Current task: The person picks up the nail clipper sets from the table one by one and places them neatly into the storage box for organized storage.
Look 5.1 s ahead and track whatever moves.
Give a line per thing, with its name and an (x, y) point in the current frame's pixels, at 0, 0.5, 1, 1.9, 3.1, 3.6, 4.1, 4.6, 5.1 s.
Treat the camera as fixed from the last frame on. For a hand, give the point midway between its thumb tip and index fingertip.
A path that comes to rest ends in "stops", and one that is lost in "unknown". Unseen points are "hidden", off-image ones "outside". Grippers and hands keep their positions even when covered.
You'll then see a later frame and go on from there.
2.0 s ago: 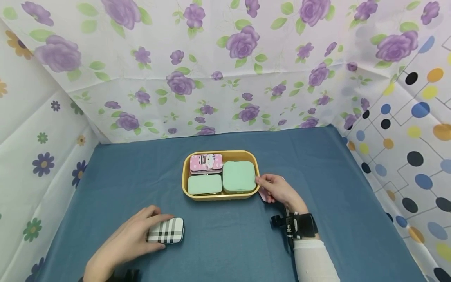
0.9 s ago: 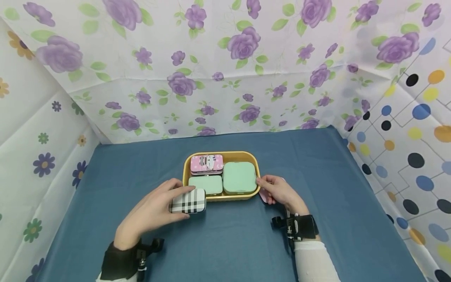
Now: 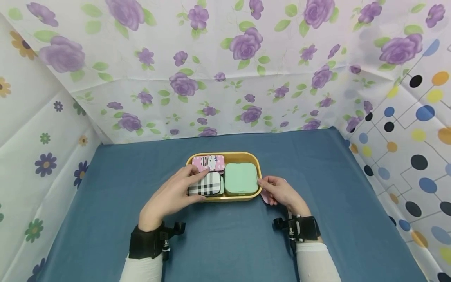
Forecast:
left hand: (205, 184) (207, 181) (209, 181) (209, 182) (187, 167) (183, 180) (187, 182) stops
right hand: (256, 185) (255, 184) (255, 185) (256, 185) (255, 184) (255, 184) (256, 184) (256, 183) (267, 175)

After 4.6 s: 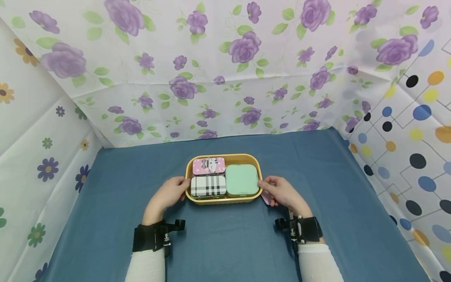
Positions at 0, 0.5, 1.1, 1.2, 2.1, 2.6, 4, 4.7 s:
white cartoon-print case: hidden (300, 224) (300, 224) (300, 224) (300, 224) (301, 221) (293, 216) (274, 193)
right hand: (256, 184) (267, 176) (284, 186) (287, 189) (288, 214) (290, 215) (287, 212) (267, 191)

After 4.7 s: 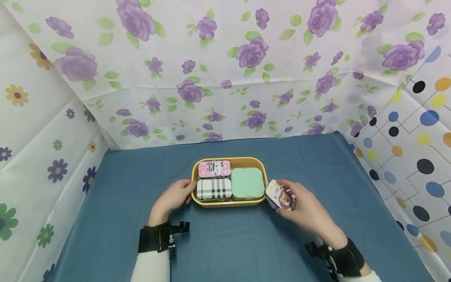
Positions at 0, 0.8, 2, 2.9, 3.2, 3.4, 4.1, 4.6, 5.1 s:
white cartoon-print case: (280, 196) (261, 175) (245, 166) stops
right hand: (273, 195) (254, 176) (238, 168) stops

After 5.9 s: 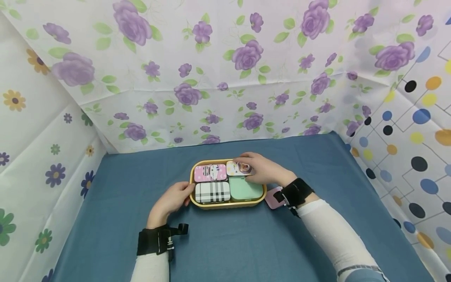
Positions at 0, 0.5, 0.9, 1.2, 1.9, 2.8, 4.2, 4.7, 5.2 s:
right hand: (237, 168) (241, 168) (249, 167) (259, 165) (269, 185) (269, 198) (272, 198) stops

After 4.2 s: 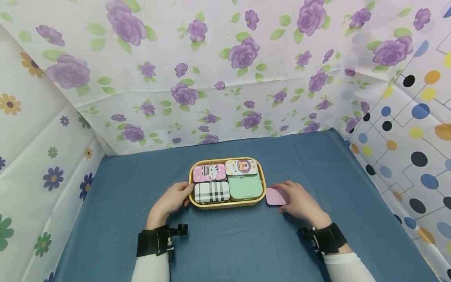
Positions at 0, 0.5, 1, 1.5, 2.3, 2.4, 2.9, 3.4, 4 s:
plain pink case: (282, 197) (282, 198) (283, 197) (284, 196) (284, 193) (284, 193) (282, 181) (260, 179) (247, 181)
right hand: (271, 196) (272, 197) (274, 197) (274, 196) (277, 192) (277, 191) (275, 180) (252, 179) (239, 181)

